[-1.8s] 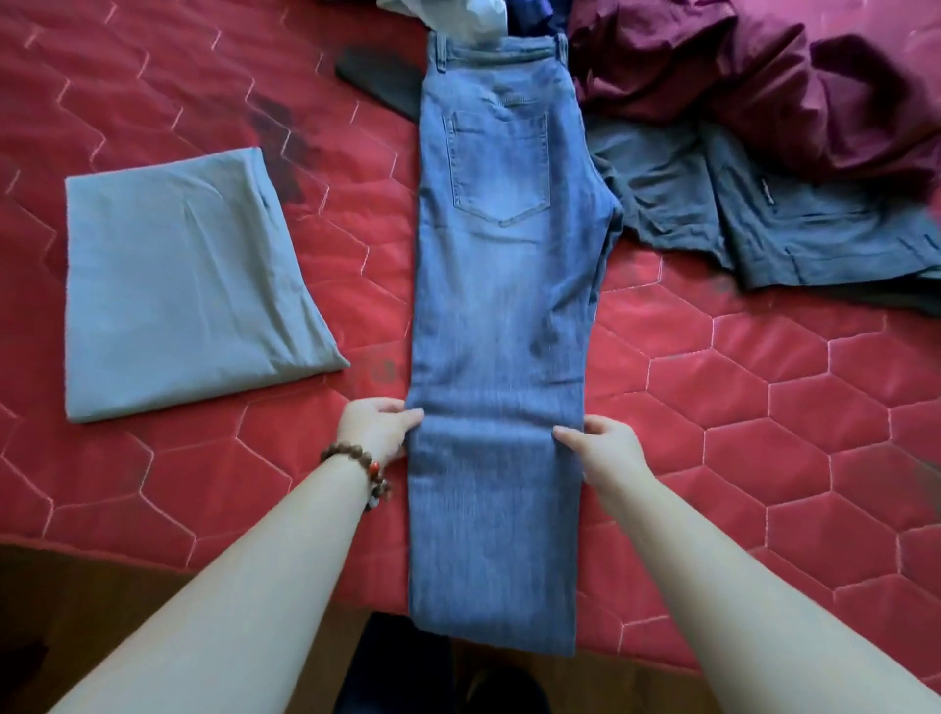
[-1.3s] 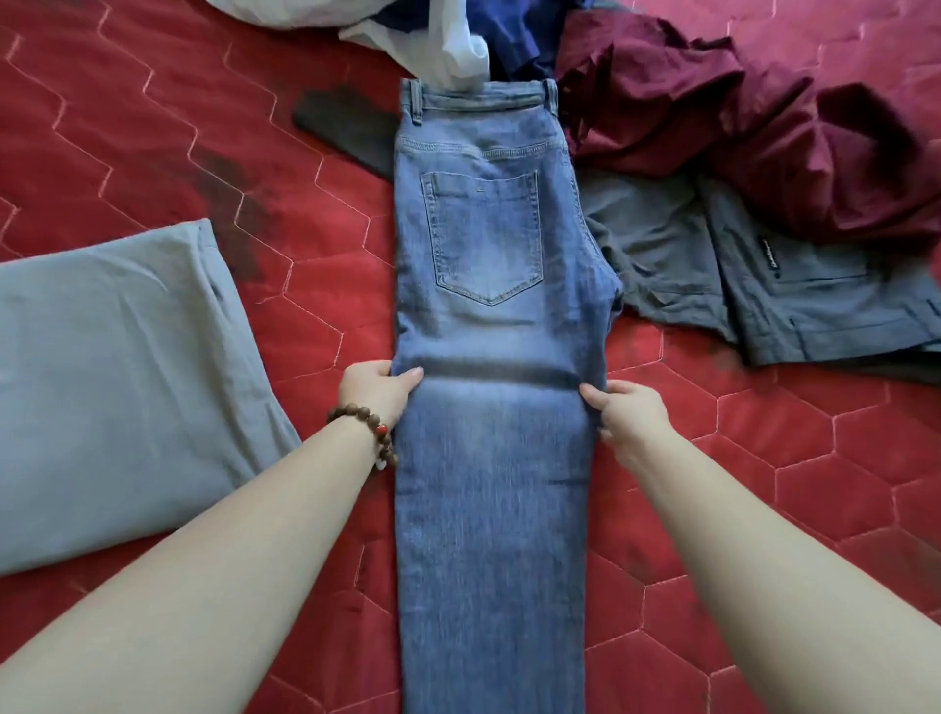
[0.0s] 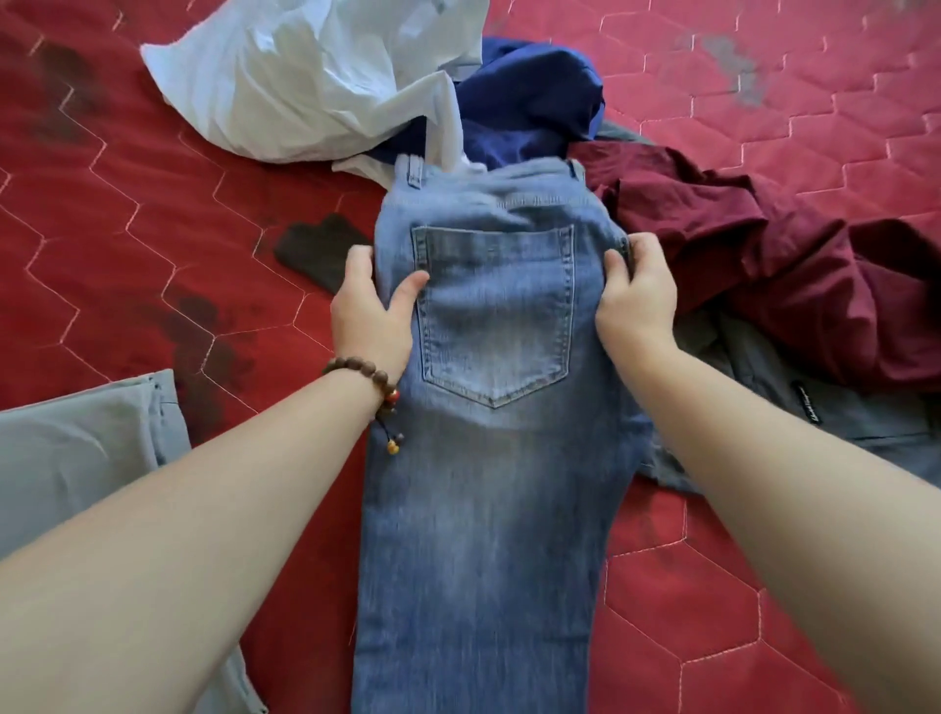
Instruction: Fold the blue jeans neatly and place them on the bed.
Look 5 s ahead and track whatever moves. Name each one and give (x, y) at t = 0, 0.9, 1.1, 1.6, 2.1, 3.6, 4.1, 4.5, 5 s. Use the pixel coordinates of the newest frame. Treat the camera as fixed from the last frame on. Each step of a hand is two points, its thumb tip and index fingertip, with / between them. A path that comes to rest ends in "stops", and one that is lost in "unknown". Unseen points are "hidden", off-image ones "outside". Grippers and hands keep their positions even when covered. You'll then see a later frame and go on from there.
blue jeans: (493, 464) (484, 525) (482, 572) outside outside (488, 596) (492, 576) (485, 579) (481, 501)
left hand: (418, 269)/(392, 269) (478, 552)/(469, 484) (473, 630)/(467, 556) outside outside (440, 647)/(449, 667) (432, 611)/(426, 609) (417, 615)/(411, 590) (411, 501)/(403, 501)
right hand: (612, 252)/(607, 260) (491, 544)/(501, 489) (489, 626)/(499, 561) outside outside (551, 660)/(561, 666) (560, 633)/(571, 627) (560, 630)/(551, 637) (523, 508)/(529, 510)

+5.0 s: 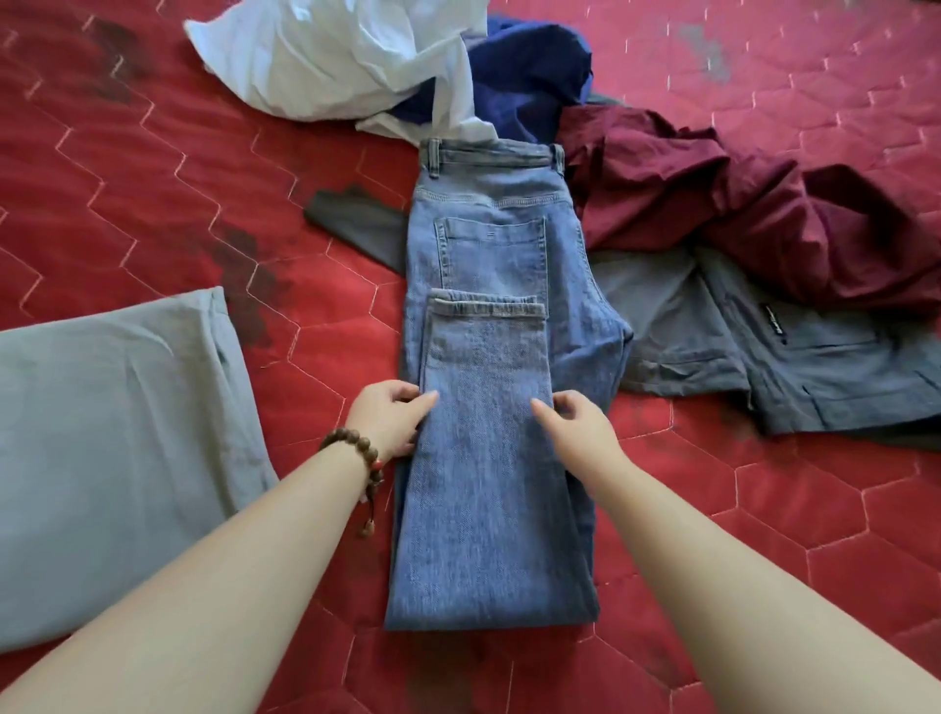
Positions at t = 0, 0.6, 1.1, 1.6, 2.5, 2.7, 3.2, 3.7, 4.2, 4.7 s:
blue jeans: (497, 390) (499, 379) (501, 381) (501, 476) (501, 461) (503, 450) stops
left hand: (436, 393)/(428, 396) (396, 378)/(415, 387) (415, 536)/(426, 551) (406, 705)/outside (419, 504)/(426, 464) (463, 586)/(463, 523) outside/(459, 619) (470, 470)/(466, 408) (391, 504)/(439, 482) (431, 503)/(447, 506)
right hand: (533, 398)/(538, 405) (545, 377)/(536, 396) (555, 561)/(551, 565) (559, 713)/(561, 708) (536, 499)/(537, 466) (479, 591)/(475, 535) (492, 702)/(503, 621) (493, 470)/(490, 416) (644, 519)/(588, 477) (575, 510)/(528, 501)

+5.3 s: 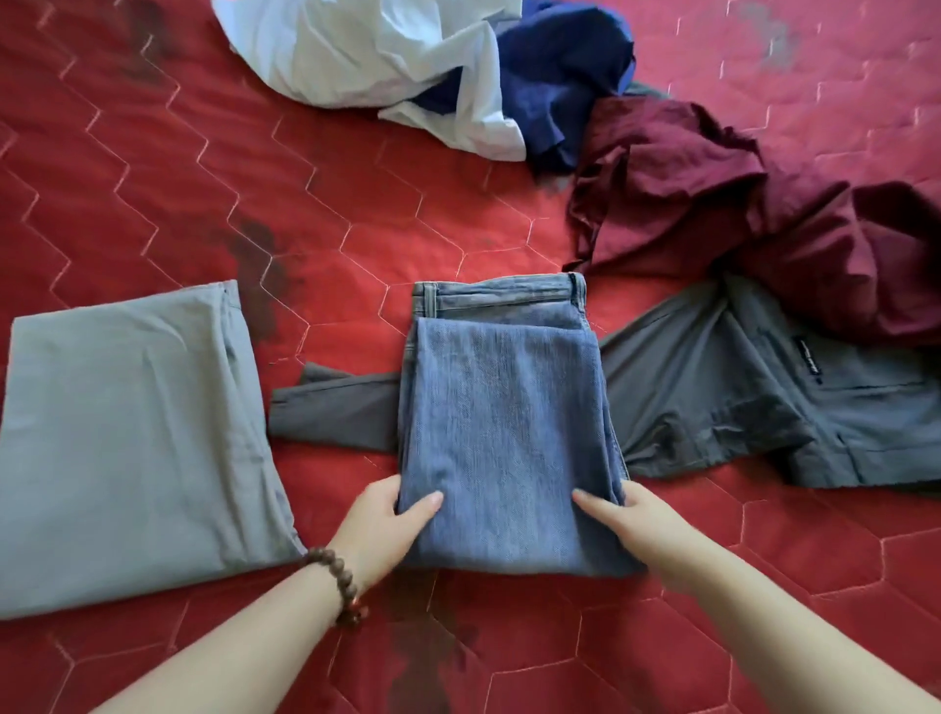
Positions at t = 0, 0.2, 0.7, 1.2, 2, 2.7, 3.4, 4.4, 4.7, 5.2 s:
blue jeans: (509, 430) (509, 418) (497, 390) (499, 380) (508, 389) (503, 378) (502, 386) (100, 439) (125, 445) (130, 448)
left hand: (439, 494)/(442, 495) (445, 420)/(439, 426) (426, 362)/(418, 377) (482, 396)/(474, 355) (488, 418)/(470, 364) (489, 458)/(483, 406) (449, 411)/(440, 373) (17, 490)/outside (59, 491)/(35, 433) (59, 471)/(41, 416)
right hand: (569, 494)/(566, 501) (557, 436)/(570, 468) (560, 366)/(552, 372) (523, 355)/(521, 315) (463, 302)/(452, 264) (514, 454)/(509, 409) (554, 400)/(563, 331) (175, 444)/(155, 366) (198, 442)/(189, 381) (178, 404)/(195, 345)

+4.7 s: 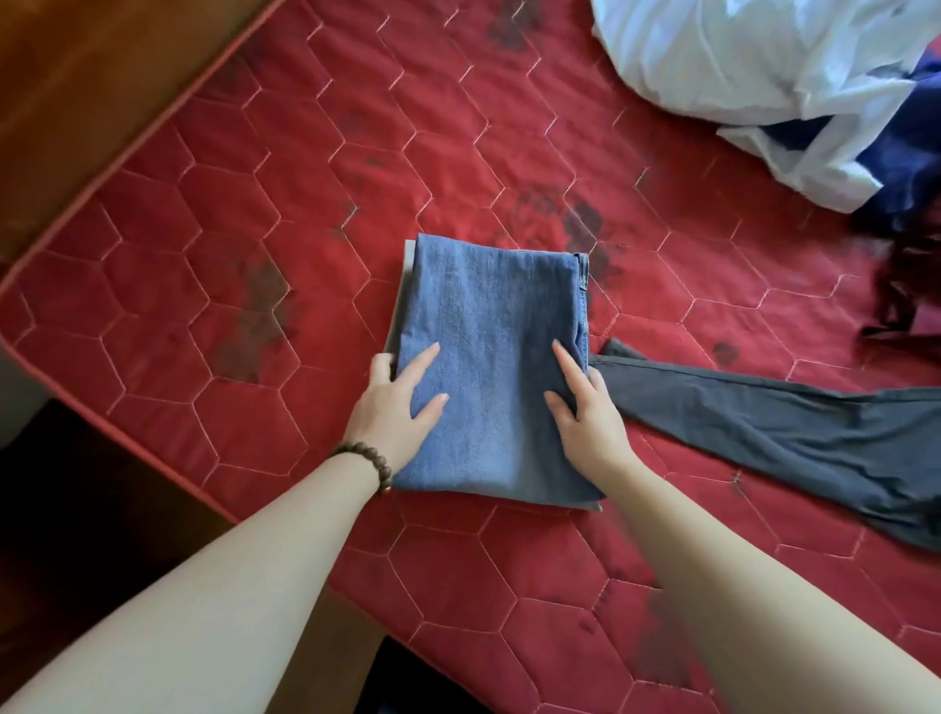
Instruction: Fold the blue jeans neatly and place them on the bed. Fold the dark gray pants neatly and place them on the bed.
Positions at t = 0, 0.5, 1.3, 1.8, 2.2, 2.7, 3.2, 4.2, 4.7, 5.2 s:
blue jeans: (493, 374) (490, 379) (495, 388) (497, 392) (496, 397) (488, 393) (494, 392) (480, 368) (428, 360) (428, 360)
left hand: (443, 394)/(435, 343) (430, 375)/(426, 328) (439, 301)/(435, 268) (425, 263)/(417, 261) (422, 270)/(407, 297) (426, 285)/(402, 275) (473, 324)/(468, 270) (451, 427)/(451, 375) (678, 455)/(672, 395) outside
right hand: (549, 391)/(557, 339) (546, 355)/(570, 311) (564, 286)/(571, 291) (561, 279)/(565, 296) (565, 279)/(566, 299) (543, 282)/(561, 280) (502, 331)/(518, 283) (508, 436)/(534, 384) (754, 518)/(765, 468) outside

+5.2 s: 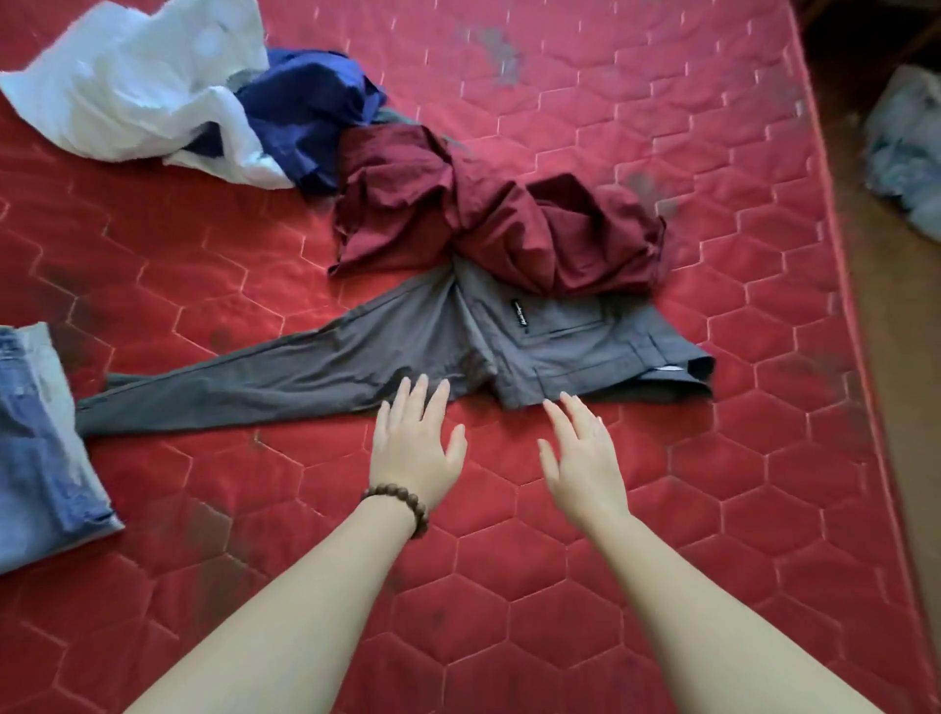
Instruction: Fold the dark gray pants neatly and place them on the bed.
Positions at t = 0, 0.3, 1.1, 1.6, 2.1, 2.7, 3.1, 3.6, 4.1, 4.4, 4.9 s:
dark gray pants: (448, 339) (448, 339) (460, 332) (612, 295) hidden hidden hidden hidden hidden hidden hidden
left hand: (459, 425)/(443, 376) (567, 401)/(542, 347) (506, 344)/(520, 331) unknown
right hand: (543, 442)/(549, 404) (614, 411)/(633, 367) (688, 367)/(671, 347) outside unknown

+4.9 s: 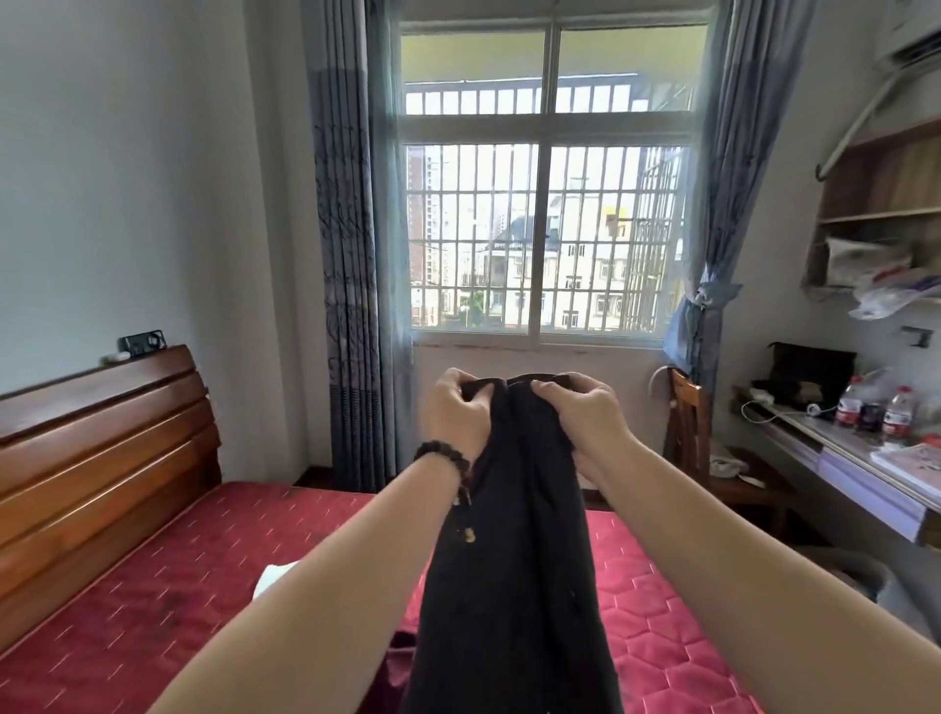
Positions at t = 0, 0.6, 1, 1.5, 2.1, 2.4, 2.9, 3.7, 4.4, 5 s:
dark gray pants: (515, 567) (470, 527) (410, 546) outside hidden hidden hidden hidden hidden hidden
left hand: (489, 382)/(484, 389) (453, 358)/(444, 333) (359, 342)/(332, 294) outside unknown
right hand: (531, 384)/(532, 388) (533, 360)/(574, 351) (479, 388)/(489, 367) outside/(739, 604) unknown

